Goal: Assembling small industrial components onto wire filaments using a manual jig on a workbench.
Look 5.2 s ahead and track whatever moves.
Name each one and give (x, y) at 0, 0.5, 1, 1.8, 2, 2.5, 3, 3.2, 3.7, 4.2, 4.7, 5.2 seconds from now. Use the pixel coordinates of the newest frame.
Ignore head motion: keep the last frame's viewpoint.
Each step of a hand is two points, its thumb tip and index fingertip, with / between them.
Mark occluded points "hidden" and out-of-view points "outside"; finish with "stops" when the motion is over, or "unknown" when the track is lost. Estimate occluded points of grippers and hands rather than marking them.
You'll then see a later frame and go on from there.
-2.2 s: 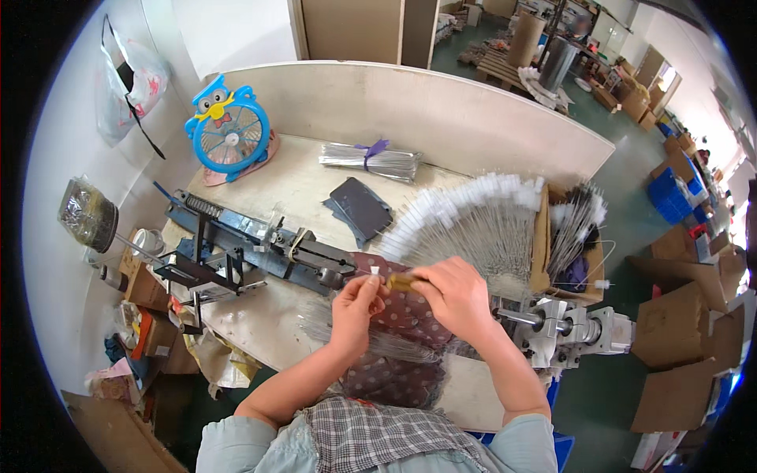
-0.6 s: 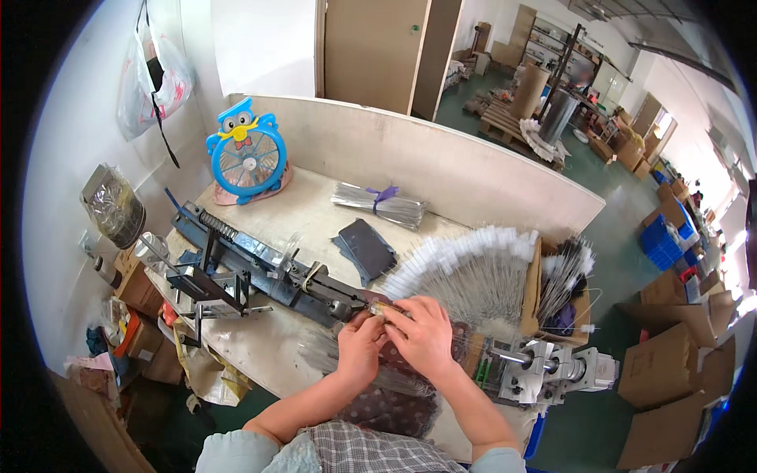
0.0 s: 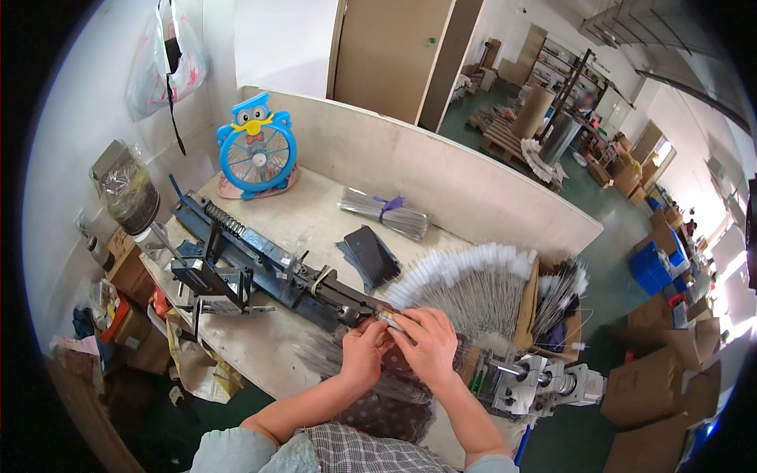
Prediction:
yellow bristle clip: (390, 316) (390, 315) (390, 314) (382, 334) stops
white-wrapped jig lever handle: hidden hidden hidden (378, 337) (378, 337) (378, 337) (358, 324) (377, 337) (377, 337) (377, 337) (310, 308) (365, 348)
white-bristled wire brush: (387, 319) (387, 318) (387, 315) (413, 323) (413, 323) (413, 323) (413, 323) (413, 323) (402, 341) hidden hidden hidden
thin folded metal wire: hidden hidden hidden hidden hidden (397, 374) (402, 381) (422, 388) (491, 334) (435, 338) (365, 310) (382, 315)
left hand: (380, 322)/(384, 320) (378, 321)/(382, 316) (385, 323)/(386, 319) (342, 339)/(344, 330) (197, 318)/(207, 318) (232, 333)/(241, 333) (356, 316)/(373, 330) (340, 342)/(359, 362) (466, 354)/(469, 350) (420, 374)/(422, 358) (311, 304)/(336, 327) (370, 336)/(366, 345)
right hand: (397, 330)/(399, 317) (396, 331)/(398, 316) (398, 331)/(402, 315) (413, 385)/(415, 382) (415, 390)/(417, 389) (438, 389)/(438, 387) (445, 400)/(443, 395) (475, 401)/(476, 398) (516, 348)/(516, 340) (448, 348)/(448, 343) (374, 317)/(377, 315) (397, 336)/(397, 326)

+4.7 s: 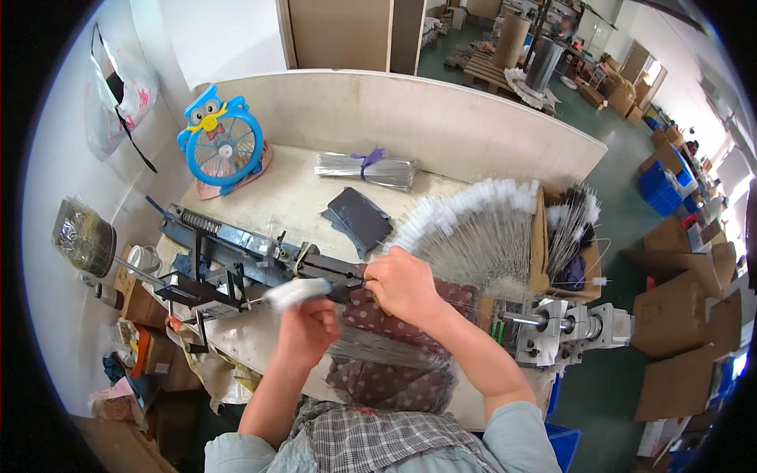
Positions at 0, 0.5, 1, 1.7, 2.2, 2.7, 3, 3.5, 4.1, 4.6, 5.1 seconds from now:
yellow bristle clip: (384, 301) (384, 301) (385, 316) (408, 284) (434, 294) (396, 271) (393, 286) (385, 285) (381, 280) stops
white-wrapped jig lever handle: (296, 292) (367, 320) (350, 310) stops
white-bristled wire brush: hidden hidden hidden (375, 302) (430, 300) (386, 286) (373, 288) (372, 286) (380, 288) (368, 289) (370, 287)
thin folded metal wire: (358, 279) (375, 283) (375, 283) hidden hidden hidden hidden hidden hidden hidden hidden
left hand: (302, 285)/(332, 304) (371, 305)/(370, 315) (296, 306)/(297, 304) (379, 305)/(386, 309) (418, 298)/(425, 298) (376, 289)/(383, 291) (376, 288)/(386, 299) (358, 283)/(377, 283) (379, 287)/(379, 290) (384, 290)/(386, 286) (378, 287)/(386, 282)
right hand: (370, 285)/(372, 282) (396, 302)/(394, 291) (385, 326)/(390, 313) (424, 290)/(423, 278) (446, 300)/(445, 286) (411, 281)/(412, 271) (396, 283)/(397, 278) (382, 293)/(387, 272) (399, 297)/(397, 282) stops

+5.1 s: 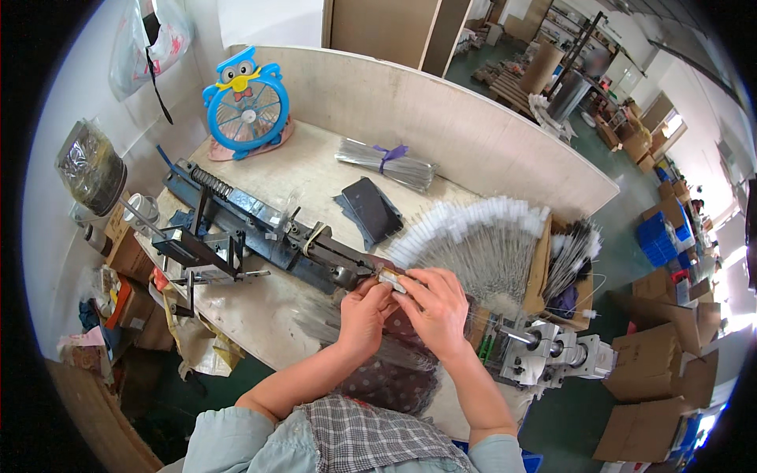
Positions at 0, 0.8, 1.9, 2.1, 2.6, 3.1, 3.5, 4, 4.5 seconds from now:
yellow bristle clip: (392, 274) (383, 300) (383, 300) (383, 300) (383, 300) (383, 300) (381, 300) (379, 301) (382, 313)
white-wrapped jig lever handle: (343, 299) (343, 299) (384, 317) (317, 285) (321, 283) (321, 283) (373, 315) (362, 308) (355, 309)
white-bristled wire brush: (390, 280) (427, 284) (427, 284) (427, 284) (403, 295) hidden hidden hidden hidden
thin folded metal wire: hidden hidden (427, 351) (444, 358) (490, 261) (396, 285) (367, 273) (423, 296) (423, 296)
left hand: (383, 283)/(390, 280) (364, 305)/(371, 297) (370, 302)/(386, 310) (323, 283)/(357, 306) (476, 319)/(479, 314) (367, 326)/(369, 320) (354, 292)/(352, 307) (375, 312)/(370, 306) (249, 279)/(257, 285)
right hand: (402, 296)/(406, 280) (422, 353)/(424, 347) (456, 366)/(452, 359) (495, 370)/(494, 362) (509, 308)/(510, 299) (417, 301)/(420, 297) (374, 280)/(380, 279) (397, 319)/(399, 307) (386, 319)/(393, 310)

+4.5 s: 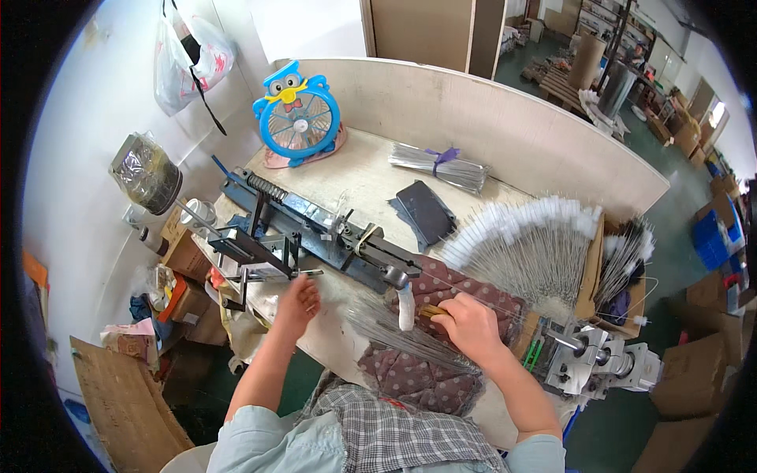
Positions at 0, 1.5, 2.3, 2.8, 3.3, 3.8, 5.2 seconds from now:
yellow bristle clip: (433, 312) (444, 272) (443, 276) (442, 278) (447, 278) (445, 277) (437, 303)
white-bristled wire brush: hidden (436, 277) (434, 278) (436, 279) (444, 282) (445, 283) (452, 288)
left hand: (305, 277)/(312, 283) (430, 281)/(437, 289) (426, 282)/(433, 285) (433, 284)/(436, 282) (438, 287)/(440, 287) (425, 281)/(438, 281) (216, 283)/(226, 289)
right hand: (436, 318)/(443, 310) (454, 278)/(456, 272) (444, 291)/(446, 275) (449, 296)/(450, 281) (455, 298)/(457, 283) (451, 294)/(455, 277) (495, 360)/(496, 356)

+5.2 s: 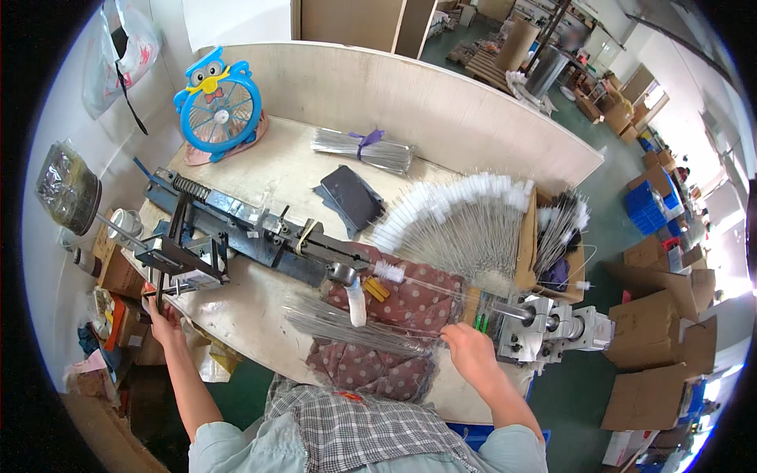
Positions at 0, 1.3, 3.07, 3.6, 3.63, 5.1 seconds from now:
yellow bristle clip: (376, 289) (376, 289) hidden (377, 300) (380, 300) (387, 264)
thin folded metal wire: (402, 330) (452, 246) (416, 278) (416, 278) (416, 278) hidden
left hand: (152, 297)/(163, 301) (458, 294)/(458, 291) (343, 295)/(331, 288) (229, 279)/(235, 282) (231, 279)/(237, 282) (352, 260)/(378, 265)
right hand: (444, 340)/(445, 336) (505, 295)/(502, 279) (368, 298)/(377, 289) (388, 305)/(388, 293) (392, 305)/(391, 293) (384, 273)/(389, 260)

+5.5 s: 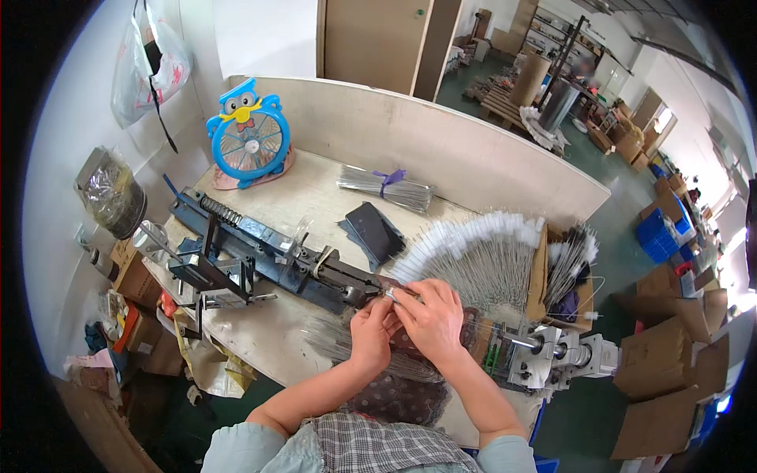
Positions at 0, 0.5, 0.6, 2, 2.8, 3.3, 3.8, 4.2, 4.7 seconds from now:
yellow bristle clip: (397, 292) (394, 292) (400, 292) (397, 292) (393, 316) stops
white-wrapped jig lever handle: (370, 321) (370, 321) (370, 321) (370, 321) (370, 321) (370, 321) (370, 321) (346, 306) (326, 300)
white-bristled wire brush: (390, 294) (394, 297) (397, 298) (393, 295) (413, 303) (413, 303) (413, 303) (413, 303) (407, 323)
thin folded metal wire: hidden hidden hidden hidden hidden hidden (416, 360) (413, 350) (503, 290)
left hand: (384, 299)/(390, 305) (388, 301)/(390, 302) (387, 299)/(389, 300) (380, 298)/(389, 297) (368, 306)/(386, 306) (179, 311)/(188, 314) (301, 323)/(312, 320) (346, 287)/(369, 305) (476, 345)/(476, 339)
right hand: (400, 306)/(400, 292) (406, 310)/(406, 296) (407, 310)/(407, 294) (405, 308)/(407, 292) (425, 331)/(429, 324) (436, 368)/(437, 366) (450, 365)/(450, 360) (454, 368)/(450, 357) (536, 325)/(536, 313)

